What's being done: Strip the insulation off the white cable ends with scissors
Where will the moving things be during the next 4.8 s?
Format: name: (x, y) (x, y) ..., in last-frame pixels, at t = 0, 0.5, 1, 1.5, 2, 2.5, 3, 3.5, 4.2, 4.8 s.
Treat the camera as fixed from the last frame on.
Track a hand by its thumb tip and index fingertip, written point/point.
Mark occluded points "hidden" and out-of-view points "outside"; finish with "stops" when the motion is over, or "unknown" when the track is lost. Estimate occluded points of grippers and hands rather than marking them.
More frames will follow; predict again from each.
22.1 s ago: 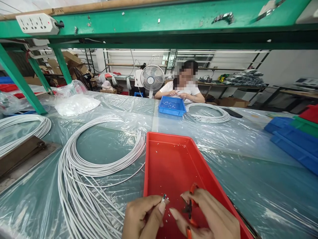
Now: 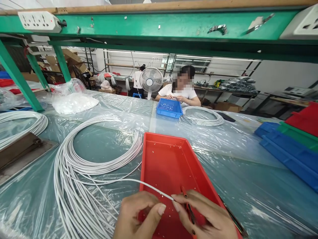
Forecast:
orange-handled scissors: (189, 210) (197, 191) (194, 192) (194, 194) (195, 192) (195, 191) (198, 189) (201, 195) (201, 196) (198, 200)
white cable: (152, 188) (170, 178) (175, 181) (176, 181) (177, 182) (173, 176) (176, 181) (178, 184) (179, 187) (172, 183)
left hand: (162, 204)/(167, 222) (172, 179)/(178, 180) (172, 184)/(177, 182) (171, 186)/(179, 183) (174, 186)/(181, 185) (174, 177)/(177, 190) (177, 183)/(179, 194) (170, 184)/(178, 184) (172, 187)/(178, 184) (174, 184)/(175, 191)
right hand: (178, 205)/(174, 203) (179, 183)/(179, 180) (177, 185)/(178, 183) (180, 185)/(182, 188) (183, 184)/(185, 190) (184, 181)/(192, 195) (180, 182)/(178, 181) (183, 188)/(183, 190) (183, 189)/(185, 196) (179, 196)/(181, 200)

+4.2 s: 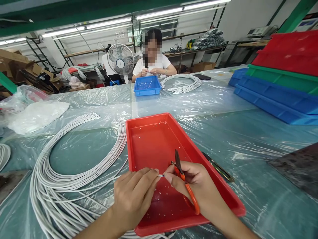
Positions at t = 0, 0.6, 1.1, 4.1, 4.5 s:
orange-handled scissors: (182, 177) (179, 185) (182, 189) hidden (159, 194)
white cable: (160, 176) (151, 175) (154, 183) (129, 176) (129, 178)
left hand: (153, 179)/(158, 174) (153, 175)/(157, 182) (155, 182)/(162, 190) (132, 172)/(143, 176) (134, 177)/(143, 177)
right hand: (164, 177)/(168, 183) (158, 189)/(162, 192) (163, 180)/(163, 184) unknown

